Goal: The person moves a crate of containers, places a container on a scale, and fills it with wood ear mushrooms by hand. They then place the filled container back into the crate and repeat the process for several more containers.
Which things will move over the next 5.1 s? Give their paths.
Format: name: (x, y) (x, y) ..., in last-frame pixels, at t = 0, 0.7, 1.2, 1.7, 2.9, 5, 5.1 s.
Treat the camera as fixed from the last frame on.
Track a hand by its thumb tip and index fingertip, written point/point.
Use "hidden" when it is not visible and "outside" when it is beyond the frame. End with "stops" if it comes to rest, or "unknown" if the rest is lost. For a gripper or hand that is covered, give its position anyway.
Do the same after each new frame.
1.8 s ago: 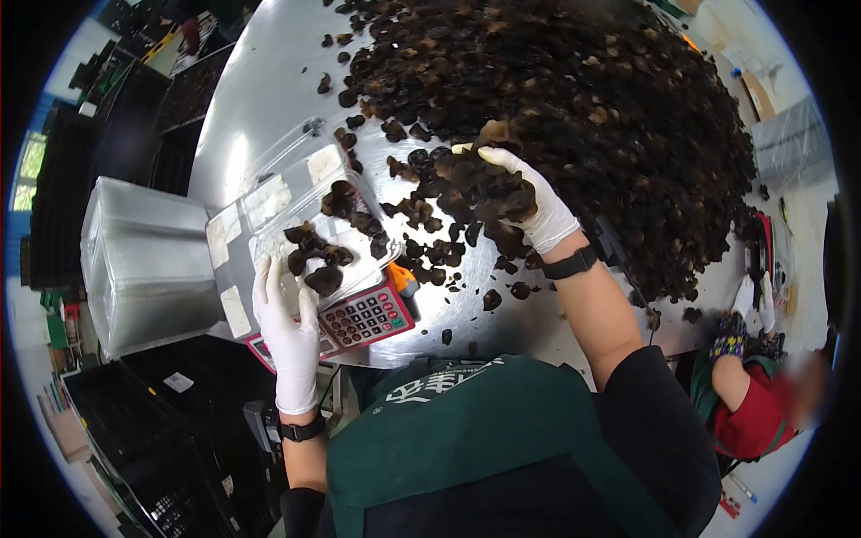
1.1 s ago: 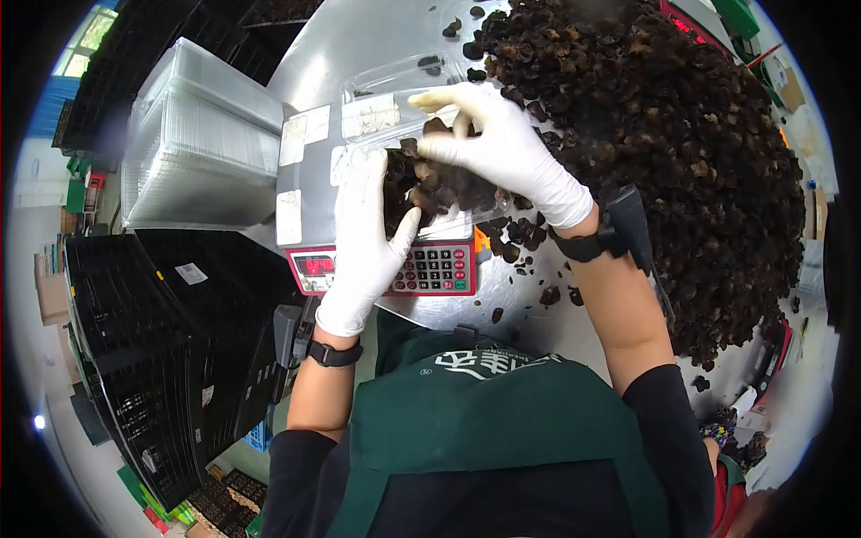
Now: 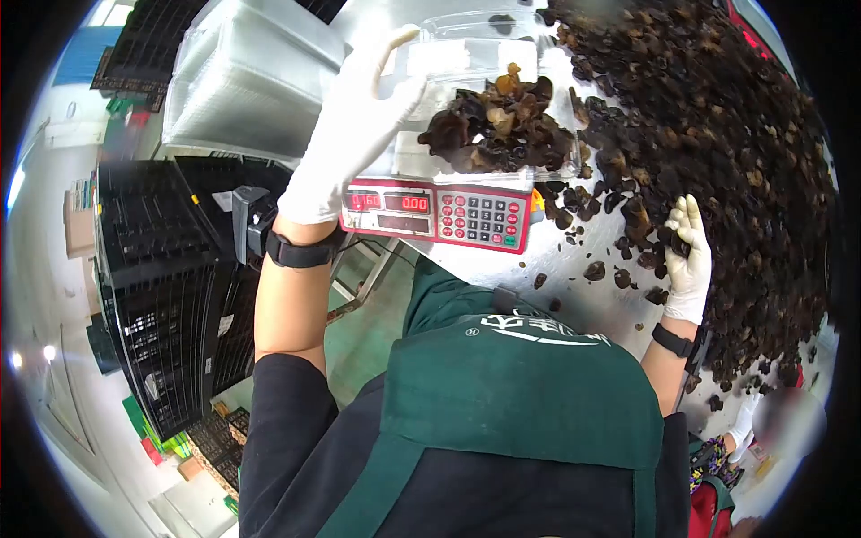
clear plastic clamshell container: (484, 97) (484, 97) (484, 97) (484, 97) (502, 128) hidden hidden
small clump of wood ear mushrooms: (673, 242) (618, 119) (549, 99) hidden hidden hidden hidden
left hand: (418, 84)/(410, 33) (524, 105)/(524, 51) (396, 45)/(394, 27) (421, 46)/(392, 15) (419, 163)/(409, 133) (104, 289)/(107, 281) (86, 279)/(89, 267)
right hand: (680, 232)/(683, 195) (633, 111)/(621, 72) (628, 51)/(567, 44) (643, 173)/(623, 162) (576, 154)/(559, 135) (631, 245)/(612, 224) (645, 249)/(633, 229)

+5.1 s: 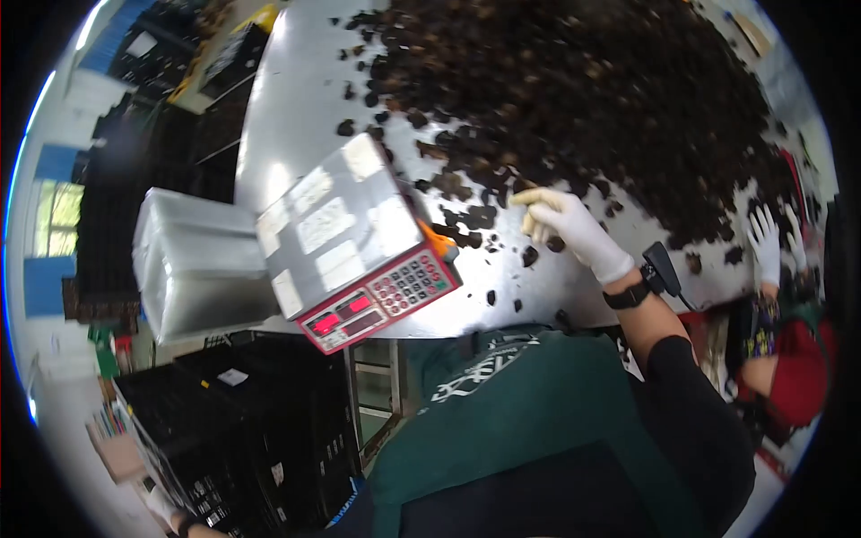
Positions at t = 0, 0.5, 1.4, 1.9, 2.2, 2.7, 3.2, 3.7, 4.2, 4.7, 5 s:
clear plastic clamshell container: hidden hidden hidden (305, 209) (338, 204) (334, 187) (344, 203) stops
handful of wood ear mushrooms: hidden (480, 156) (535, 118) (507, 134) (349, 182) (335, 237) (352, 228) stops
handful of wood ear mushrooms: hidden hidden hidden hidden hidden hidden hidden (545, 147) (531, 145) (400, 159) (373, 193)
left hand: (141, 471)/(139, 462) (303, 299)/(288, 262) (161, 308)/(154, 311) (329, 262)/(335, 244) (380, 261)/(369, 239) (366, 260)/(353, 243) (358, 242)/(351, 228) (337, 266)/(331, 247) (320, 281)/(310, 262) (347, 246)/(334, 229) (349, 241)/(352, 244)
right hand: (533, 210)/(516, 203) (490, 187)/(480, 131) (532, 94)/(514, 93) (487, 113)/(464, 110) (338, 187)/(326, 181) (351, 232)/(334, 192) (539, 186)/(535, 154) (535, 131)/(533, 126) (537, 111)/(515, 112) (383, 124)/(353, 145) (340, 156)/(334, 175)

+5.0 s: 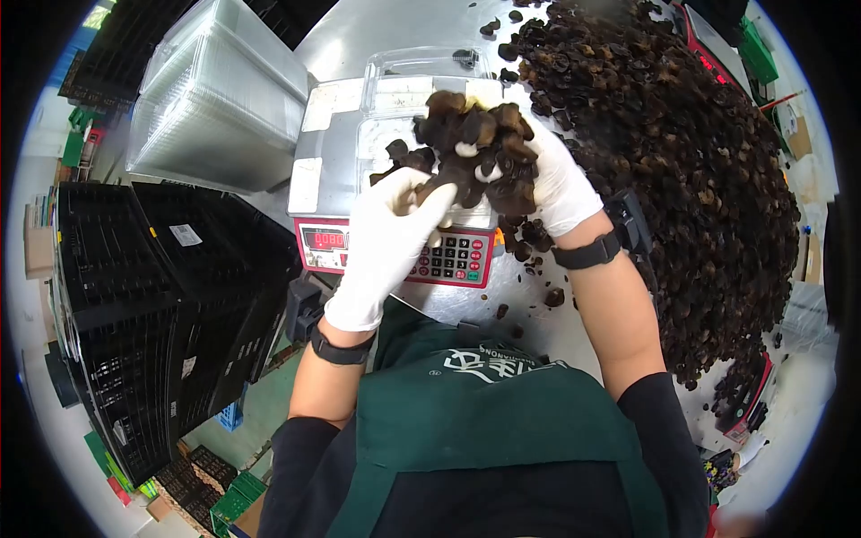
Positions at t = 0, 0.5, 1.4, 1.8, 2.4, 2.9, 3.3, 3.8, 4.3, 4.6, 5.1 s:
handful of wood ear mushrooms: (478, 148) (404, 173) (442, 160) stops
small clump of wood ear mushrooms: hidden hidden hidden hidden hidden hidden hidden hidden (586, 187) (604, 191) (511, 148)
left hand: (448, 193)/(444, 195) (392, 220)/(390, 213) (405, 244)/(403, 237) (439, 263)/(443, 249) (321, 156)/(327, 130) (355, 129)/(360, 115) (404, 161)/(412, 149) (428, 181)/(434, 172) (399, 178)/(410, 149) (370, 190)/(376, 164) (353, 204)/(359, 177)
right hand: (502, 99)/(470, 107) (395, 181)/(387, 140) (461, 85)/(430, 73) (580, 192)/(572, 165) (581, 263)/(568, 241) (571, 259)/(553, 261) (538, 202)/(535, 215) (558, 234)/(551, 231) (587, 185)/(592, 182) (626, 183)/(610, 179) (528, 135)/(516, 136)

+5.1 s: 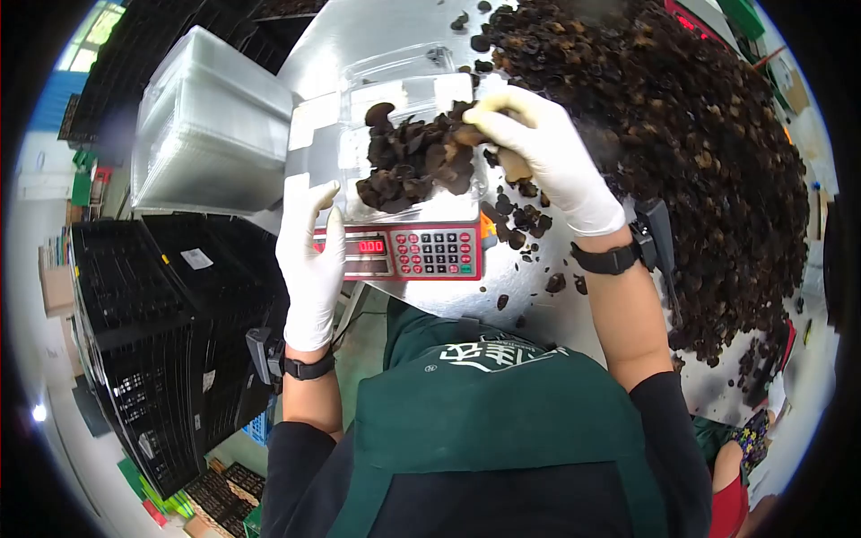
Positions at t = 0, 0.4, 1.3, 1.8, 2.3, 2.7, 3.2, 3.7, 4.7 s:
clear plastic clamshell container: (406, 134) (406, 134) (415, 133) (408, 136) (409, 162) (438, 164) (414, 154) (429, 190) hidden
handful of wood ear mushrooms: (417, 161) (417, 161) (417, 161) (417, 161) (409, 158) (432, 160) (416, 146) (433, 188) hidden
small clump of wood ear mushrooms: (474, 137) (516, 134) (473, 151) (479, 150) hidden hidden hidden hidden hidden
left hand: (333, 213)/(333, 188) (299, 229)/(295, 205) (343, 86)/(319, 71) (322, 127)/(320, 91) (331, 207)/(352, 156) (367, 211)/(368, 172) (358, 200)/(339, 158) (360, 267)/(339, 215) (74, 391)/(66, 382)
right hand: (478, 121)/(471, 125) (515, 129)/(504, 119) (483, 149)/(469, 139) (537, 144)/(524, 134) (462, 169)/(452, 162) (522, 155)/(499, 144) (485, 167)/(478, 154) (493, 204)/(485, 176) (538, 235)/(518, 221)

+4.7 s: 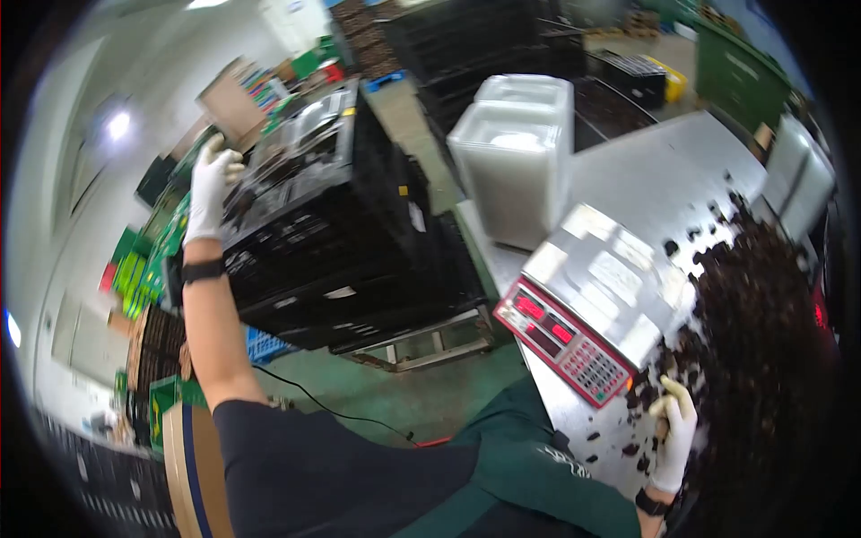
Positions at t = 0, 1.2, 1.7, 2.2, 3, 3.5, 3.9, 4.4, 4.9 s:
clear plastic clamshell container: hidden (615, 152) (637, 276) (634, 275) (634, 275) (634, 275) (634, 275) (634, 275) (641, 278)
handful of wood ear mushrooms: hidden hidden (758, 388) (756, 387) (704, 342) (678, 320) (677, 314) (643, 300) (659, 307)
left hand: (234, 156)/(232, 143) (610, 229)/(630, 219) (606, 335)/(634, 318) (608, 311)/(631, 295) (669, 344)/(684, 331) (662, 328)/(674, 324) (655, 328)/(665, 317) (620, 329)/(621, 326) (619, 320)/(621, 320)
right hand: (671, 396)/(664, 383) (692, 426)/(692, 409) (750, 388)/(767, 377) (754, 386)/(759, 382) (717, 324)/(703, 313) (692, 301)/(676, 298) (685, 297)/(664, 291) (643, 304)/(649, 275) (688, 320)/(687, 295)

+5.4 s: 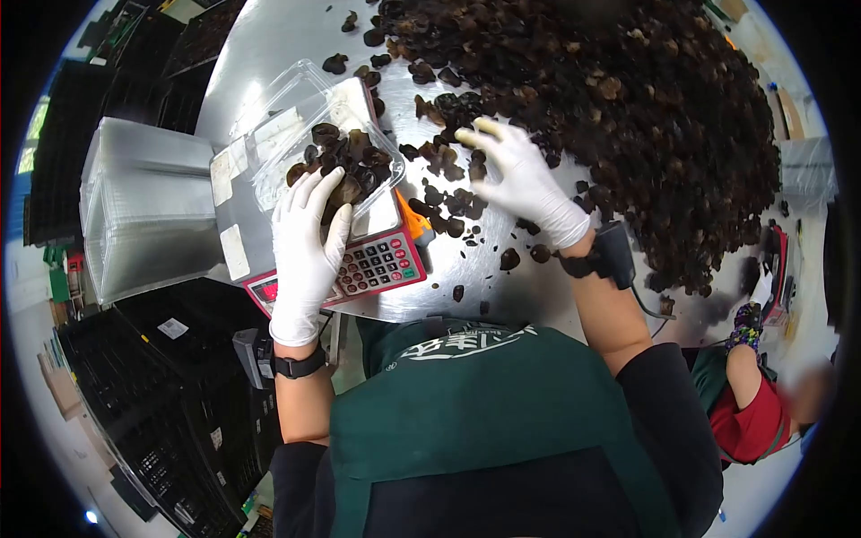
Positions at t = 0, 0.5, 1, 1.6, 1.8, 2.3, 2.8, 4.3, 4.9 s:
clear plastic clamshell container: (320, 148) (331, 149) (332, 147) (339, 148) (329, 148) stops
handful of wood ear mushrooms: (343, 164) (354, 170) (352, 170) (360, 176) stops
handful of wood ear mushrooms: hidden hidden (432, 115) (481, 116) (466, 109) (294, 207) (330, 200) stops
handful of wood ear mushrooms: hidden hidden hidden hidden hidden hidden (538, 136) (523, 109) (449, 142)
left hand: (346, 209)/(338, 171) (362, 214)/(350, 176) (359, 215)/(350, 175) (362, 218)/(355, 178) (337, 219)/(322, 181) (313, 218)/(254, 174) (356, 205)/(339, 151) (306, 231)/(283, 190) (410, 185)/(403, 142)
right hand: (474, 184)/(460, 136) (445, 220)/(435, 206) (434, 139)/(420, 93) (468, 75)/(456, 84) (450, 63)/(427, 77) (300, 211)/(287, 176) (525, 150)/(535, 111) (535, 89)/(508, 80) (444, 182)/(424, 130)

